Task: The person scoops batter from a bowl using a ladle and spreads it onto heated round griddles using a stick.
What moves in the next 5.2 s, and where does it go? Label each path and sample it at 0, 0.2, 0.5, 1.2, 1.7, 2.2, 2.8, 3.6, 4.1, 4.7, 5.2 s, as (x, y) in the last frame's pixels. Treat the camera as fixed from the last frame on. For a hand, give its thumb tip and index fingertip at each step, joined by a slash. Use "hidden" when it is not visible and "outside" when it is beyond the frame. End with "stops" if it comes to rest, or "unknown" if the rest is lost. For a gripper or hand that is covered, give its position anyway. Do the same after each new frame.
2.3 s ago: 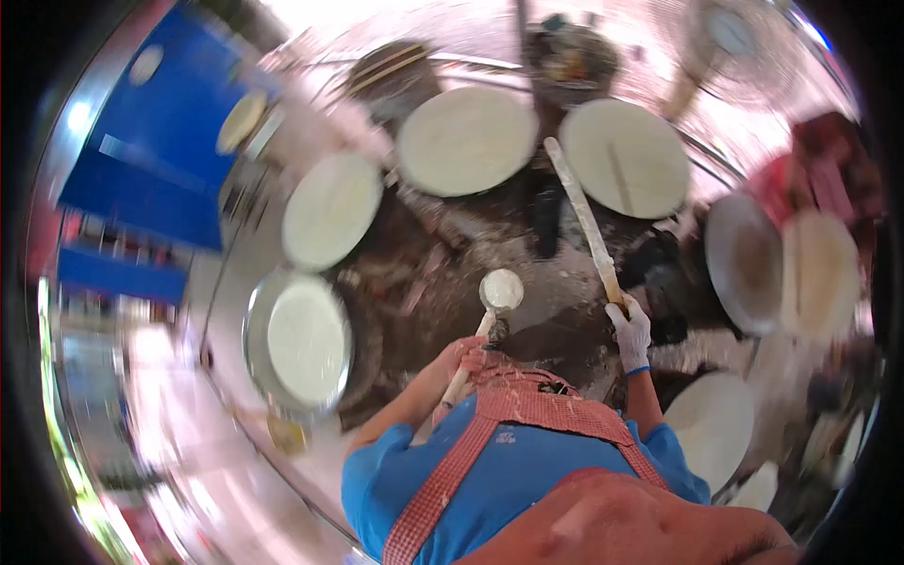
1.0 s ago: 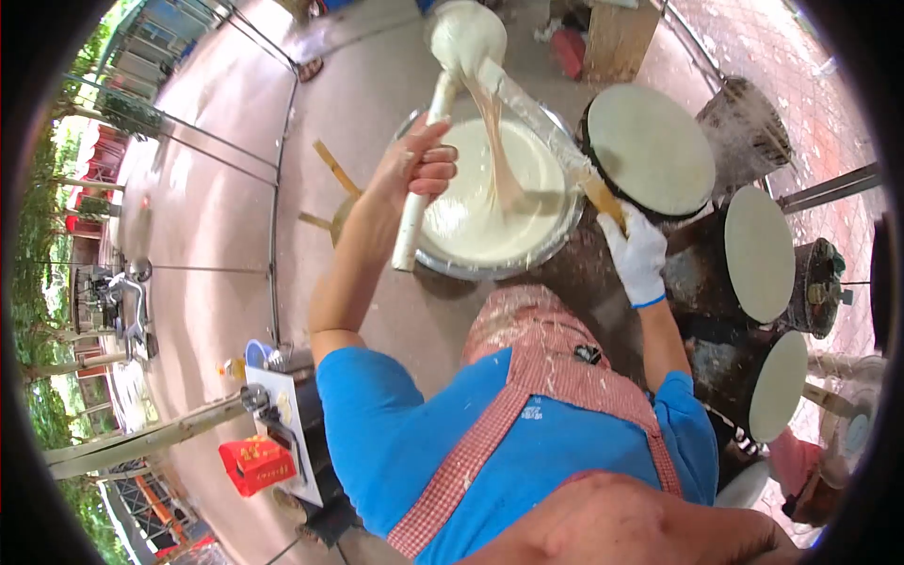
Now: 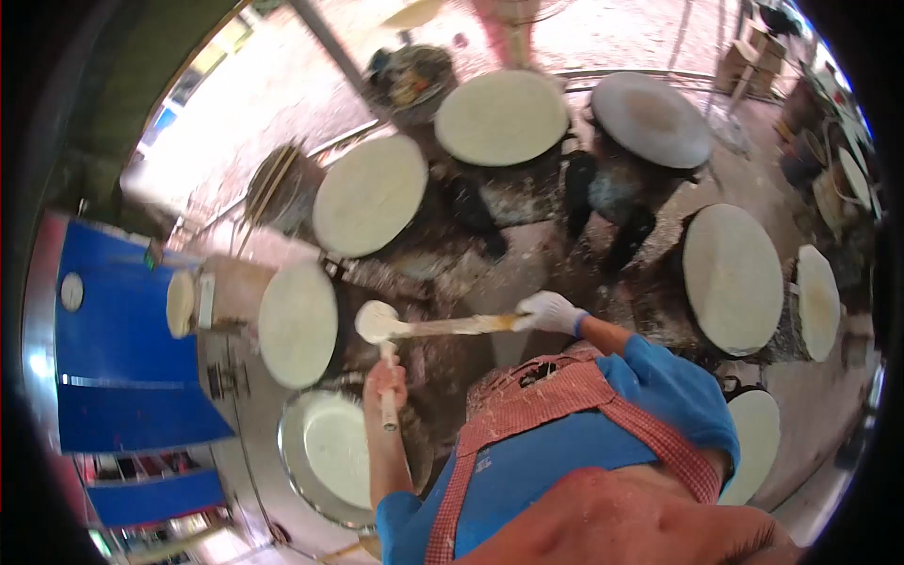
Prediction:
metal ladle with pale handle: (387, 353) (511, 243) (639, 95) (635, 37) (561, 110) (538, 119) (541, 129) (522, 141) (502, 156) (481, 156) (470, 144)
long flat wooden spreading stick: (459, 326) (591, 258) (722, 171) (696, 136) (653, 107) (684, 123) (655, 105) (639, 108) (657, 142) (624, 153) (667, 157)
left hand: (379, 357)/(391, 353) (503, 251)/(514, 247) (635, 112)/(632, 106) (635, 60)/(628, 37) (548, 130)/(555, 111) (538, 135)/(529, 122) (548, 149)/(540, 143) (533, 159)/(525, 155) (509, 170)/(500, 167) (476, 175)/(478, 167) (457, 169)/(472, 155)
right hand: (517, 330)/(524, 316) (651, 299)/(654, 296) (739, 236)/(740, 241) (693, 166)/(698, 166) (650, 129)/(651, 133) (693, 149)/(691, 151) (683, 137)/(679, 139) (681, 135)/(674, 135) (715, 175)/(713, 180) (624, 196)/(631, 197) (656, 189)/(659, 194)

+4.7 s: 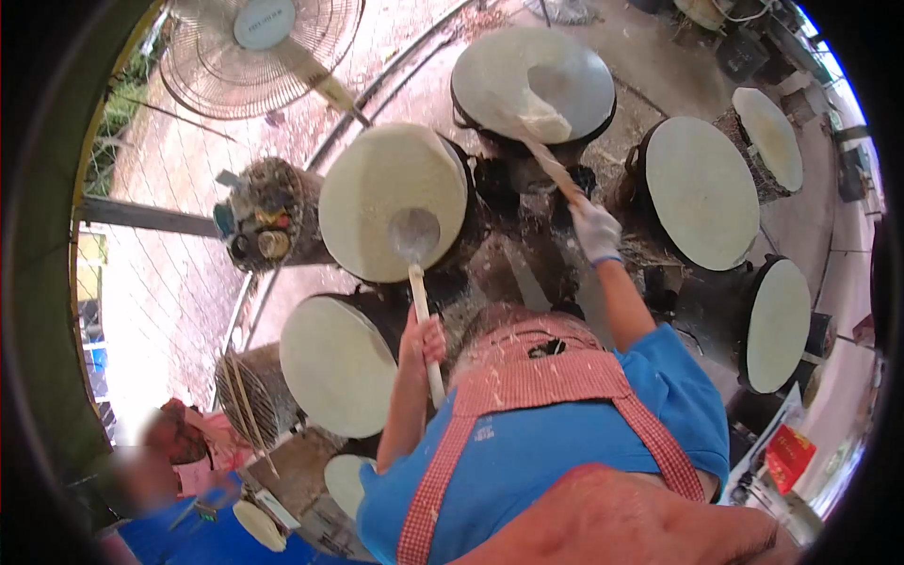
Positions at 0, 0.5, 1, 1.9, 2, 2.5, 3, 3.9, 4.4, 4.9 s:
metal ladle with pale handle: (418, 288) (407, 304) (450, 272) (443, 271) (448, 266) (438, 268) (464, 156) (519, 200) (591, 294) (660, 335)
long flat wooden spreading stick: (545, 157) (594, 133) (580, 120) (584, 84) (543, 91) (603, 91) (571, 97) (581, 142) (733, 247) (725, 428)
left hand: (434, 319)/(422, 297) (421, 344)/(418, 310) (454, 325)/(458, 296) (457, 297)/(453, 287) (454, 292)/(451, 294) (440, 287)/(443, 269) (468, 165)/(459, 181) (514, 217)/(521, 243) (576, 304)/(567, 318) (647, 341)/(637, 354)
right hand: (576, 208)/(581, 201) (604, 178)/(606, 176) (590, 161)/(592, 160) (593, 117)/(595, 115) (588, 134)/(588, 129) (620, 129)/(620, 124) (623, 143)/(625, 138) (626, 190)/(635, 188) (727, 314)/(729, 309) (693, 467)/(693, 470)

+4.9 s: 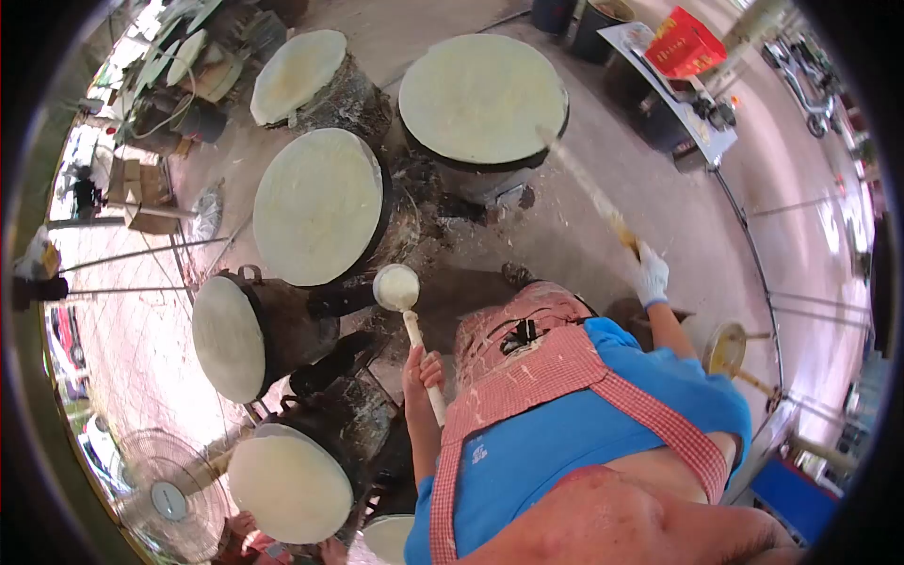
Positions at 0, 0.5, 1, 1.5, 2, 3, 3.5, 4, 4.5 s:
metal ladle with pale handle: (412, 326) (455, 155) (445, 147) (391, 266) (541, 430) (680, 439) hidden (669, 554) (372, 504)
long flat wooden spreading stick: (593, 194) (536, 140) (503, 142) (487, 153) (428, 359) (640, 455) outside (598, 545) (330, 416)
left hand: (415, 343)/(419, 363) (472, 164)/(464, 173) (453, 150)/(453, 158) (399, 289)/(409, 284) (550, 417)/(549, 418) (680, 441)/(681, 435) (792, 537)/(791, 540) (675, 525)/(668, 533) (384, 506)/(375, 501)
right hand: (629, 250)/(637, 246) (586, 197)/(581, 186) (556, 191)/(558, 183) (551, 194)/(546, 186) (448, 293)/(434, 294) (616, 454)/(601, 458) outside (561, 512)/(555, 504) (328, 351)/(325, 334)

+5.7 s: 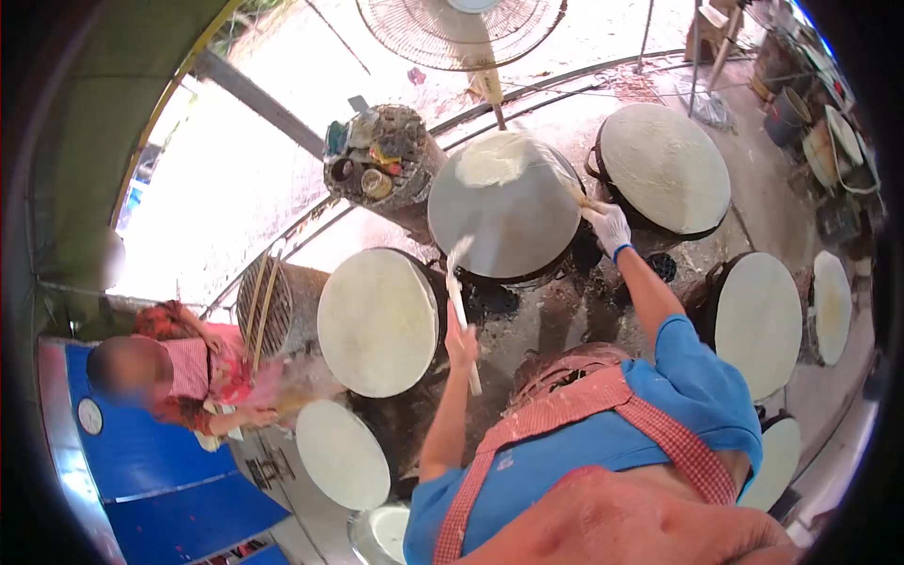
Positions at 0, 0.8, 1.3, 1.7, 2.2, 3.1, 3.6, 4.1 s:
metal ladle with pale handle: (455, 294) (458, 300) (461, 312) (465, 344) (468, 377) (474, 406) (467, 447) (458, 458)
long flat wooden spreading stick: (561, 175) (523, 178) (507, 200) (505, 204) (510, 203) (600, 228) (550, 286) (573, 253)
left hand: (471, 327)/(449, 299) (477, 338)/(455, 314) (488, 347)/(460, 330) (498, 372)/(466, 359) (502, 396)/(468, 389) (502, 436)/(474, 421) (487, 479)/(463, 455) (486, 482)/(461, 462)
right hand: (574, 217)/(572, 210) (569, 198)/(564, 199) (569, 199)/(566, 202) (570, 195)/(564, 196) (564, 180)/(554, 182) (668, 217)/(668, 222) (581, 328)/(584, 317) (587, 294)/(589, 287)

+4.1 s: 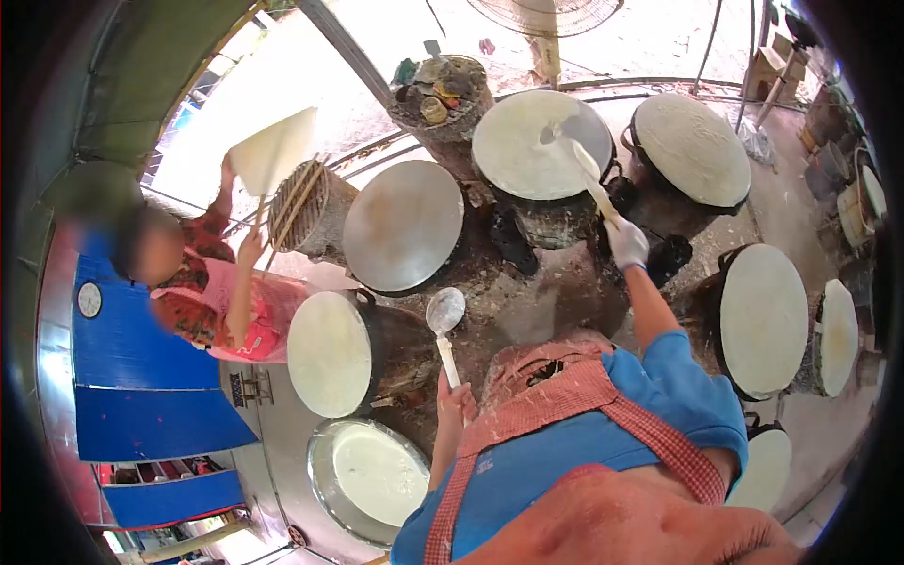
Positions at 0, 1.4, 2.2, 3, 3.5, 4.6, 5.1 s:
metal ladle with pale handle: (446, 353) (489, 302) (462, 299) (508, 206) (457, 309) (446, 363) (438, 388)
long flat wooden spreading stick: (593, 184) (577, 126) (581, 145) (577, 190) (447, 273) (452, 383) (437, 411)
small round tan oiling pad: (434, 110) (434, 110) (434, 110) (434, 110) (434, 110) (417, 124) (443, 191)
left hand: (467, 386)/(447, 361) (513, 330)/(498, 316) (465, 310)/(460, 330) (523, 218)/(523, 220) (461, 323)/(470, 312) (451, 378)/(454, 367) (441, 402)/(448, 388)
right hand: (601, 223)/(604, 220) (593, 160)/(594, 158) (608, 167)/(610, 165) (612, 227)/(611, 216) (518, 288)/(516, 276) (422, 133)/(421, 114) (446, 190)/(451, 170)

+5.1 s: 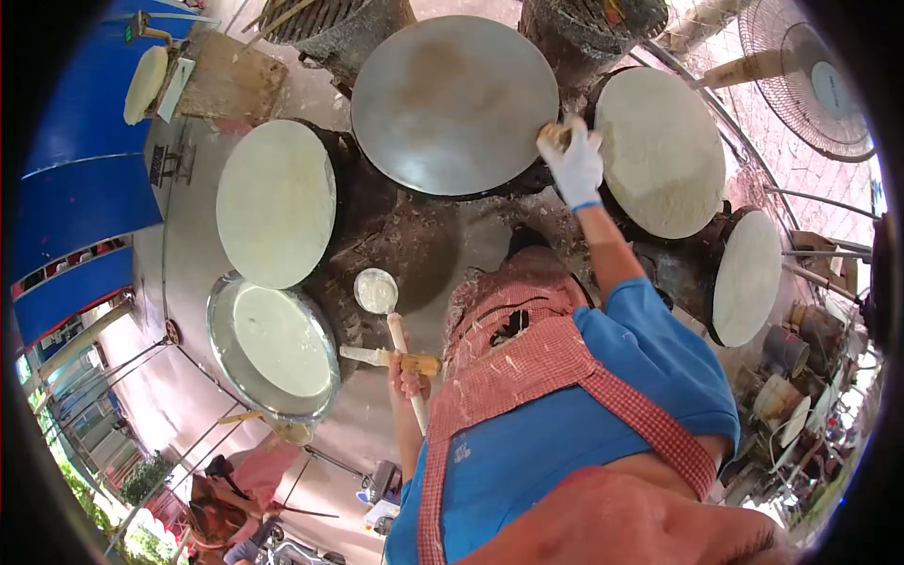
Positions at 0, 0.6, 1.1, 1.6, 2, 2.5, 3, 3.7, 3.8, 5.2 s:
metal ladle with pale handle: (395, 332) (406, 336) (394, 341) (414, 335) (411, 321) (408, 326) (359, 366) (318, 378) (312, 379) (280, 372)
long flat wooden spreading stick: (386, 359) (405, 367) (385, 368) (413, 366) (411, 353) (407, 355) (362, 397) (302, 365) (301, 353) (348, 339)
small round tan oiling pad: (552, 137) (309, 70) (533, 164) outside outside outside (548, 13) hidden hidden hidden
left hand: (395, 354)/(406, 335) (415, 360)/(417, 341) (403, 363)/(405, 346) (421, 362)/(427, 343) (421, 346)/(422, 326) (416, 351)/(416, 331) (379, 371)/(377, 361) (321, 378)/(323, 376) (319, 376)/(320, 382) (281, 380)/(288, 373)
right hand: (548, 126)/(573, 109) (336, 88)/(330, 77) (552, 181)/(533, 166) (392, 24)/(391, 10) (435, 8)/outside (573, 1)/outside (379, 363)/(363, 359) (309, 347)/(308, 333) (322, 351)/(323, 335) (419, 362)/(425, 346)

